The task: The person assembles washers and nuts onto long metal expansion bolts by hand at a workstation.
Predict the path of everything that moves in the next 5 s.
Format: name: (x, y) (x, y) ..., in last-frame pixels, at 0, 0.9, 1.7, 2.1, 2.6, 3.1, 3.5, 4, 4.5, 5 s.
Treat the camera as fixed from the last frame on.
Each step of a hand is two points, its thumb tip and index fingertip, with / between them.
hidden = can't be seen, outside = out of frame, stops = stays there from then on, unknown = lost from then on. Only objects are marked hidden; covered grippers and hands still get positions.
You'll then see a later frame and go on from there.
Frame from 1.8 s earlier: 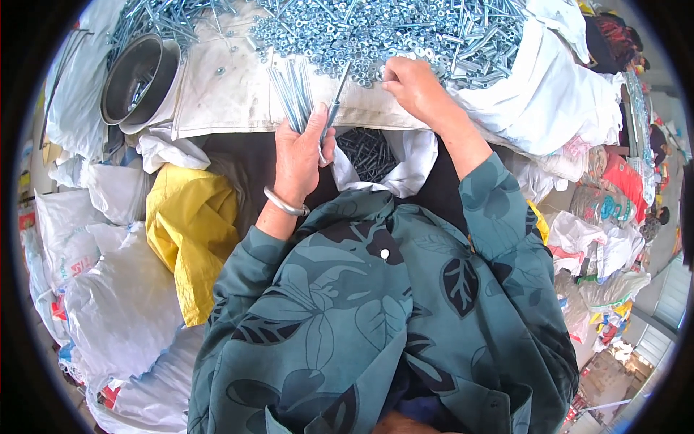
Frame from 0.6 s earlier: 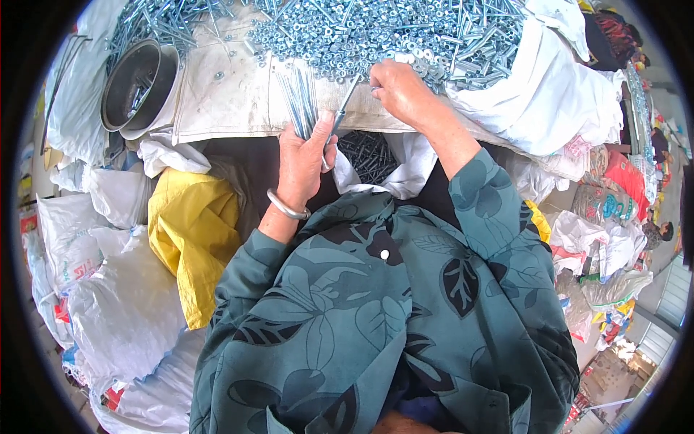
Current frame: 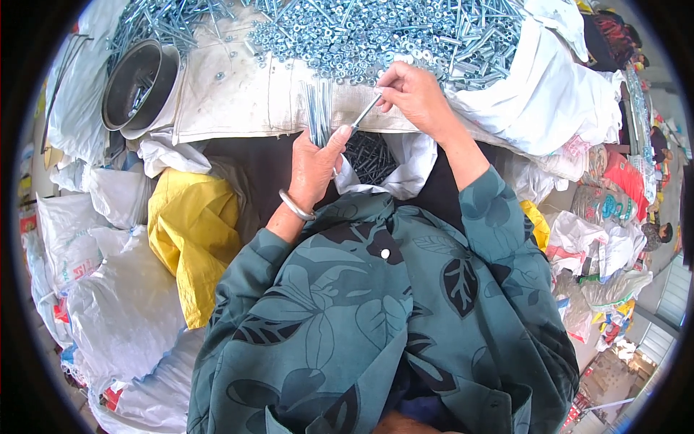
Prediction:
bundle of long metal bolts: (318, 116) (313, 109) (305, 106) (311, 108) (275, 99) (303, 50) (322, 44) (338, 37) stops
long metal expansion bolt: (358, 122) (352, 110) (345, 107) (352, 113) (346, 82) (336, 77) (345, 78) (358, 80) stops
left hand: (346, 128)/(341, 139) (340, 117)/(339, 130) (337, 115)/(333, 124) (343, 120)/(332, 130) (302, 100)/(303, 108) (336, 63)/(335, 64) (350, 58)/(347, 49) (367, 58)/(359, 55) stops
right hand: (382, 92)/(379, 87) (381, 56)/(377, 54) (373, 74)/(365, 66) (373, 93)/(366, 88) (357, 69)/(353, 66) (333, 87)/(324, 66) (356, 68)/(352, 53) (387, 52)/(371, 39) (389, 51)/(376, 36) (387, 55)/(378, 35)

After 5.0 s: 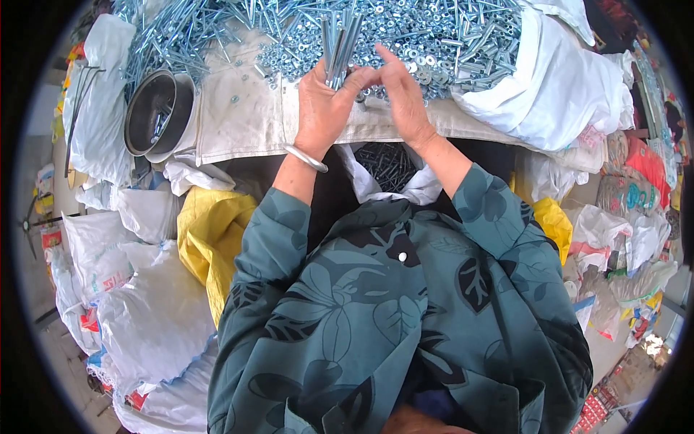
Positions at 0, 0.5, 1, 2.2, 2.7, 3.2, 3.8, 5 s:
bundle of long metal bolts: (337, 54) (333, 57) (325, 77) (344, 115) (345, 120) (301, 116) (307, 118) (306, 120)
long metal expansion bolt: (363, 95) (359, 95) (385, 144) hidden hidden hidden hidden hidden
long metal expansion bolt: hidden hidden (349, 69) (385, 122) (382, 130) (335, 124) stops
short metal sleeve: hidden hidden hidden (414, 98) (402, 113) (333, 133) stops
left hand: (371, 71)/(365, 68) (365, 71)/(357, 71) (357, 87)/(351, 93) (373, 132)/(362, 138) (372, 140)/(358, 143) (322, 118)/(328, 129) (329, 122)/(332, 135) (329, 124)/(331, 134)
right hand: (387, 67)/(378, 47) (354, 101)/(355, 88) (407, 110)/(409, 102) (422, 95)/(413, 96) (408, 105)/(401, 108) (387, 92)/(382, 85) (378, 83)/(376, 76) (365, 101)/(366, 96)

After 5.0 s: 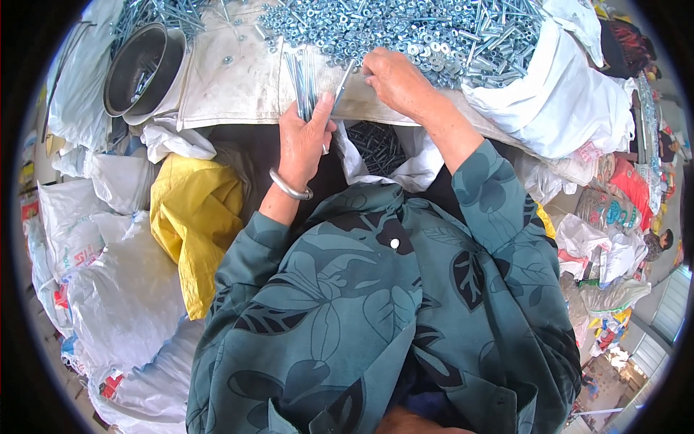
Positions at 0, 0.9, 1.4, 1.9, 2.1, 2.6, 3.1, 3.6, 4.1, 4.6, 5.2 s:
bundle of long metal bolts: (305, 89) (322, 99) (299, 89) (287, 94) (298, 88) (330, 81) (308, 38) (348, 41) (366, 40) (357, 40) (344, 28)
long metal expansion bolt: (337, 98) (360, 103) (334, 97) (322, 96) (335, 89) (364, 83) (371, 73) (380, 70) hidden hidden (359, 69)
short metal sleeve: (335, 104) (357, 107) (331, 106) (320, 107) (333, 100) hidden hidden hidden hidden hidden hidden
left hand: (330, 96)/(329, 108) (350, 112)/(340, 125) (322, 97)/(326, 108) (312, 100)/(315, 110) (324, 95)/(325, 107) (352, 90)/(347, 100) (334, 42)/(334, 59) (370, 49)/(366, 44) (376, 55)/(367, 47) (369, 56)/(360, 48) (366, 46)/(356, 39)
right hand: (369, 77)/(371, 72) (379, 83)/(378, 74) (357, 50)/(352, 43) (343, 56)/(343, 49) (353, 57)/(352, 53) (374, 59)/(372, 59) (369, 63)/(368, 61) (358, 69)/(354, 52) (390, 57)/(371, 51) (392, 50)/(369, 51) (400, 39)/(389, 20)

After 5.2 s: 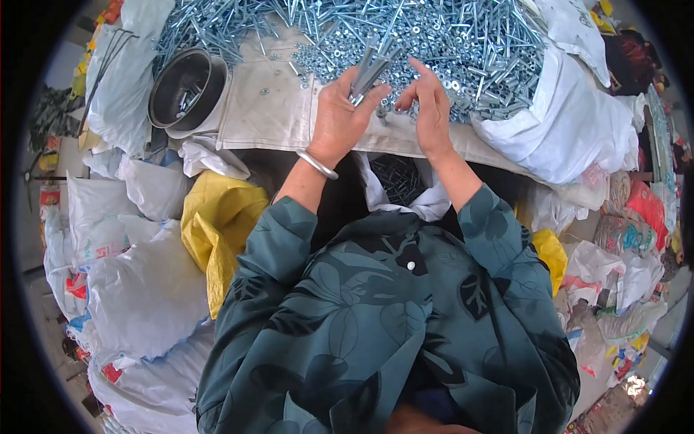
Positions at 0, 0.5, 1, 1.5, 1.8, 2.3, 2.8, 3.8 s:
bundle of long metal bolts: (369, 74) (371, 86) (362, 79) (351, 88) (378, 111) (373, 113) (371, 123) (334, 115)
long metal expansion bolt: (382, 111) (384, 114) (381, 103) (394, 154) hidden hidden hidden hidden
long metal expansion bolt: hidden hidden hidden hidden hidden (396, 117) (407, 135) (369, 131)
short metal sleeve: hidden hidden hidden hidden hidden (462, 81) (440, 109) (366, 136)
left hand: (387, 91)/(379, 84) (389, 96)/(381, 90) (385, 91)/(374, 85) (371, 100)/(368, 109) (390, 125)/(381, 138) (392, 130)/(386, 143) (400, 148)/(384, 148) (361, 123)/(360, 134)
right hand: (416, 84)/(408, 65) (381, 121)/(383, 109) (375, 118)/(385, 113) (415, 129)/(422, 120) (492, 78)/(491, 74) (469, 90)/(466, 83) (452, 106)/(441, 104) (416, 102)/(419, 99)

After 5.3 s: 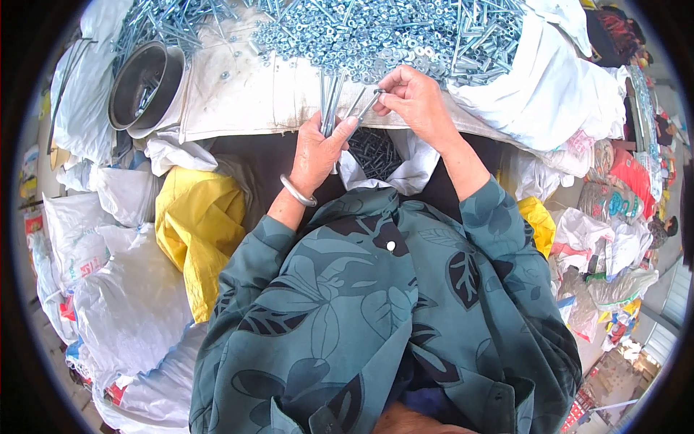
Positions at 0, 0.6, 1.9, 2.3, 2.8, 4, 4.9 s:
bundle of long metal bolts: (329, 104) (325, 102) (299, 95) (288, 95) (302, 90) (313, 53) (343, 37)
long metal expansion bolt: (361, 114) (357, 109) (334, 103) (323, 97) (337, 93) (357, 70) (364, 73)
short metal sleeve: (358, 118) (354, 114) (333, 111) (320, 108) hidden hidden hidden
left hand: (355, 119)/(343, 129) (350, 115)/(336, 125) (327, 99)/(325, 112) (313, 97)/(315, 111) (330, 96)/(324, 110) (326, 60)/(311, 63) (365, 52)/(358, 49)
right hand: (380, 95)/(382, 89) (377, 94)/(375, 82) (354, 50)/(351, 48) (329, 52)/(324, 46) (351, 61)/(350, 62) (356, 78)/(363, 72) (398, 45)/(374, 40)

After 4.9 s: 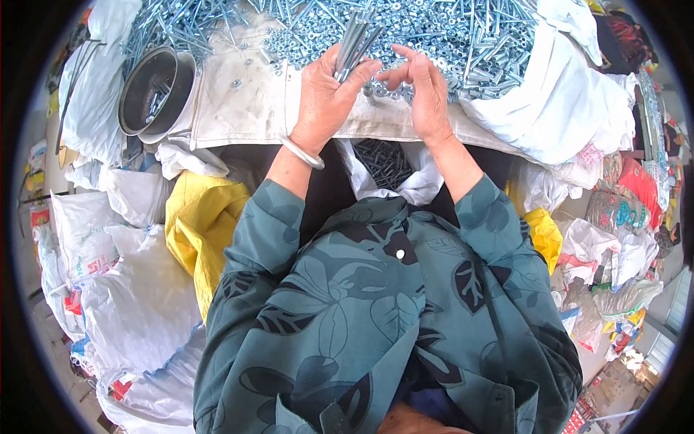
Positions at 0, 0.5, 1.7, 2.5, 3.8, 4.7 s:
bundle of long metal bolts: (352, 51) (360, 50) (366, 80) (369, 98) (316, 90) (327, 103)
long metal expansion bolt: (374, 87) (378, 86) (382, 129) hidden hidden hidden
long metal expansion bolt: hidden hidden hidden (403, 120) (351, 111) (357, 120)
short metal sleeve: hidden hidden hidden (447, 72) (348, 116) (355, 124)
left hand: (375, 66)/(367, 63) (379, 66)/(371, 61) (387, 101)/(378, 103) (393, 116)/(379, 126) (333, 95)/(340, 109) (349, 109)/(348, 120)
right hand: (408, 59)/(384, 52) (414, 62)/(383, 62) (380, 141)/(391, 139) (454, 69)/(451, 59) (376, 95)/(380, 88) (395, 98)/(396, 94)

